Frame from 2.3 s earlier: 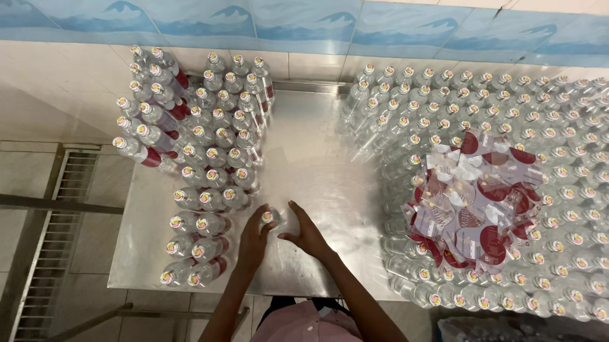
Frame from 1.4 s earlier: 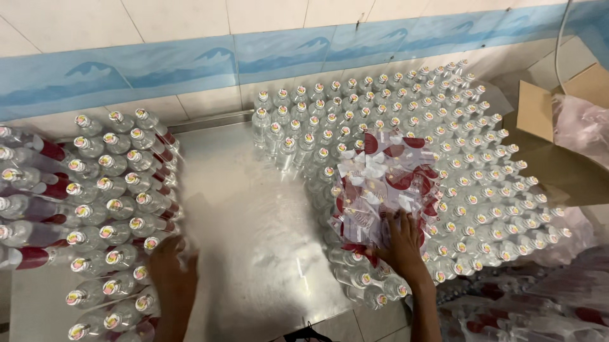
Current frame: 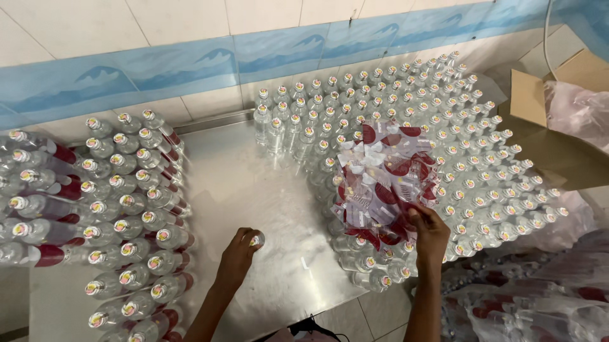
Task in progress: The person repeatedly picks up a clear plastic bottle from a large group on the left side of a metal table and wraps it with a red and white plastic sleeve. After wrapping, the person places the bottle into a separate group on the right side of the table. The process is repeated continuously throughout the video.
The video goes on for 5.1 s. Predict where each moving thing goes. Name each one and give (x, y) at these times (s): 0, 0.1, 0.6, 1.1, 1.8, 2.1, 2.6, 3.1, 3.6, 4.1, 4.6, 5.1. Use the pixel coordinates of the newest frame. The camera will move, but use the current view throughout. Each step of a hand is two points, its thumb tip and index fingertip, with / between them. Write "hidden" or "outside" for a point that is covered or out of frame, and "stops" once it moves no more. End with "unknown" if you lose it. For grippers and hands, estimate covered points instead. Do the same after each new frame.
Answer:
clear plastic bottle: (255, 241) (257, 242) (253, 244) (253, 243) (253, 243) (253, 243) (253, 243) (253, 243) (254, 243) (256, 243) (257, 243) (228, 280)
red and white plastic sleeve: (400, 195) (398, 193) (281, 245) (244, 272) (238, 225) (243, 221) (241, 219) (246, 237) (252, 240) (253, 248) (255, 250) (230, 281)
left hand: (256, 244)/(259, 236) (257, 247)/(260, 235) (266, 253)/(252, 230) (254, 266)/(242, 253) (255, 234)/(233, 210) (245, 231)/(233, 216) (249, 229)/(235, 214) (255, 247)/(245, 234) (252, 251)/(242, 236) (246, 250)/(242, 232) (265, 245)/(254, 228) (232, 284)/(221, 270)
right hand: (411, 211)/(413, 204) (405, 215)/(410, 206) (293, 250)/(295, 237) (268, 267)/(271, 246) (256, 228)/(252, 216) (260, 222)/(258, 209) (258, 219)/(256, 207) (257, 253)/(255, 224) (250, 255)/(262, 233) (245, 255)/(257, 227) (248, 256)/(256, 230) (255, 289)/(263, 252)

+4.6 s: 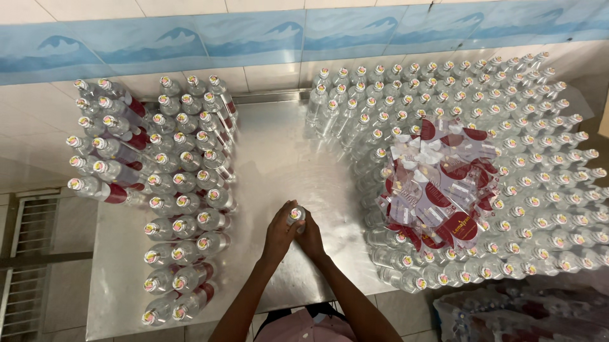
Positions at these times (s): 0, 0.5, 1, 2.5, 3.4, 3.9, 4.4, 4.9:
clear plastic bottle: (298, 218) (267, 247) (217, 266) stops
clear plastic bottle: hidden hidden hidden (296, 174) hidden hidden (301, 236) (301, 236)
red and white plastic sleeve: (298, 223) (274, 247) (223, 264) hidden (221, 265) stops
red and white plastic sleeve: hidden hidden hidden (464, 195) (326, 232) (300, 234) (303, 218) (300, 225)
left hand: (305, 221)/(297, 204) (270, 251)/(262, 236) (213, 274)/(207, 260) (297, 175)/(296, 161) (307, 242)/(310, 225) (299, 240)/(297, 231) (299, 222)/(295, 213) (295, 228)/(291, 216)
right hand: (286, 229)/(297, 206) (290, 260)/(302, 228) (403, 223)/(406, 205) (467, 206)/(475, 203) (338, 239)/(337, 235) (314, 245)/(315, 230) (309, 225)/(309, 212) (305, 230)/(300, 219)

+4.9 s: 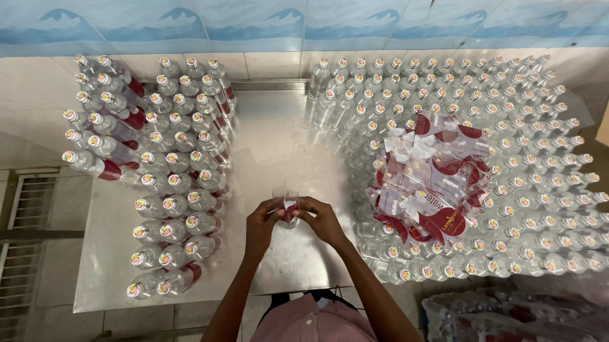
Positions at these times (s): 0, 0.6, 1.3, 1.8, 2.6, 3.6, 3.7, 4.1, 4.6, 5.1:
clear plastic bottle: (290, 218) (289, 219) (290, 220) (289, 221) (205, 274) hidden hidden hidden hidden (202, 273)
clear plastic bottle: hidden hidden hidden hidden hidden (332, 109) (332, 108) (321, 132) (294, 212) (298, 215)
red and white plastic sleeve: (289, 208) (289, 217) (290, 225) (290, 227) (213, 267) hidden hidden hidden hidden (211, 267)
red and white plastic sleeve: hidden hidden hidden hidden hidden hidden hidden (445, 178) (438, 178) (334, 200)
left hand: (284, 211)/(281, 199) (290, 227)/(282, 207) (290, 224)/(287, 207) (294, 224)/(288, 211) (204, 283)/(193, 271) (334, 102)/(330, 83) (338, 102)/(333, 88) (318, 127)/(312, 120) (290, 215)/(293, 204) (303, 206)/(301, 192)
right hand: (293, 213)/(290, 201) (289, 230)/(294, 206) (281, 232)/(289, 206) (282, 232)/(288, 207) (383, 211)/(384, 199) (424, 196)/(429, 183) (426, 190)/(429, 183) (423, 194)/(429, 181) (441, 180)/(441, 180) (350, 206)/(349, 195)

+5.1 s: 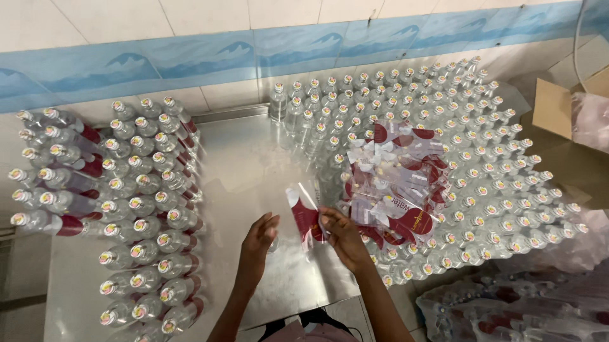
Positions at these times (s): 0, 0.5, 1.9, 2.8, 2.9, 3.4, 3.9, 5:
clear plastic bottle: (271, 237) (265, 244) (265, 244) (267, 246) (267, 244) (268, 244) (271, 244) (251, 243)
red and white plastic sleeve: (305, 217) (266, 264) (267, 223) (270, 244) (270, 242) (270, 237) (274, 249) (259, 246)
left hand: (274, 229)/(272, 214) (261, 262)/(247, 250) (262, 240)/(256, 229) (269, 253)/(263, 237) (273, 253)/(263, 236) (265, 252)/(256, 236) (263, 259)/(256, 237) (250, 245)/(241, 234)
right hand: (321, 221)/(319, 209) (285, 266)/(290, 247) (274, 231)/(270, 221) (274, 250)/(270, 235) (276, 251)/(273, 234) (273, 253)/(277, 233) (264, 258)/(271, 229) (262, 263)/(273, 228)

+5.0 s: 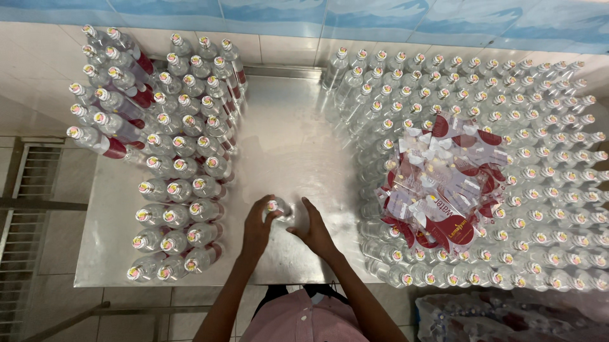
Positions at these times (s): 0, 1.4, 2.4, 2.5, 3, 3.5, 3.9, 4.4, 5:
clear plastic bottle: (280, 209) (237, 152) stops
clear plastic bottle: hidden hidden (325, 177) (304, 192) (291, 207) stops
red and white plastic sleeve: (285, 213) hidden (241, 158) stops
red and white plastic sleeve: hidden (461, 182) (438, 189) (402, 194) (332, 221) (292, 218) (292, 188) (291, 183) (289, 180)
left hand: (279, 211)/(272, 198) (282, 145)/(278, 128) (329, 178)/(323, 165) (308, 193)/(303, 179) (319, 237)/(308, 181) (300, 214)/(289, 199) (302, 205)/(290, 186) (290, 206)/(285, 187) (288, 199)/(278, 187)
right hand: (287, 230)/(304, 199) (451, 175)/(459, 156) (462, 200)/(473, 192) (423, 203)/(431, 197) (340, 226)/(341, 216) (316, 223)/(328, 206) (296, 205)/(301, 188) (295, 199)/(296, 185) (298, 195)/(298, 182)

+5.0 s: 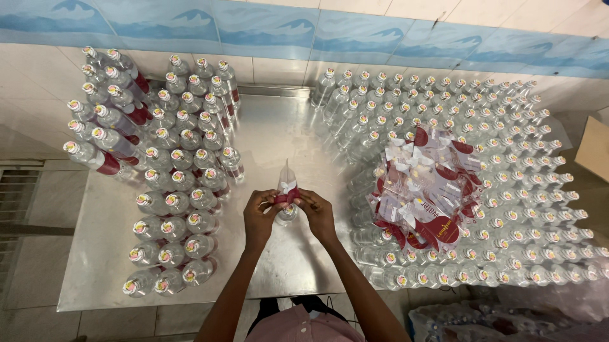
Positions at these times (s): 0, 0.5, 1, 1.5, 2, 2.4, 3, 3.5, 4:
clear plastic bottle: (287, 213) (287, 213) (287, 213) (288, 213) (288, 213) (289, 214) (285, 185) (243, 137) (250, 120)
red and white plastic sleeve: (287, 185) (288, 191) (289, 205) (289, 209) (288, 219) (290, 221) (285, 195) (241, 146) (245, 129)
left hand: (287, 203)/(277, 192) (289, 209)/(280, 197) (284, 218)/(280, 208) (279, 221)/(275, 208) (293, 218)/(289, 199) (295, 216)/(289, 202) (288, 183)/(281, 169) (233, 130)/(232, 118) (248, 131)/(248, 117)
right hand: (296, 199)/(295, 187) (295, 206)/(294, 192) (289, 221)/(295, 201) (287, 223)/(298, 203) (277, 224)/(291, 201) (280, 224)/(291, 202) (297, 232)/(314, 207) (393, 232)/(407, 213) (427, 193)/(437, 172)

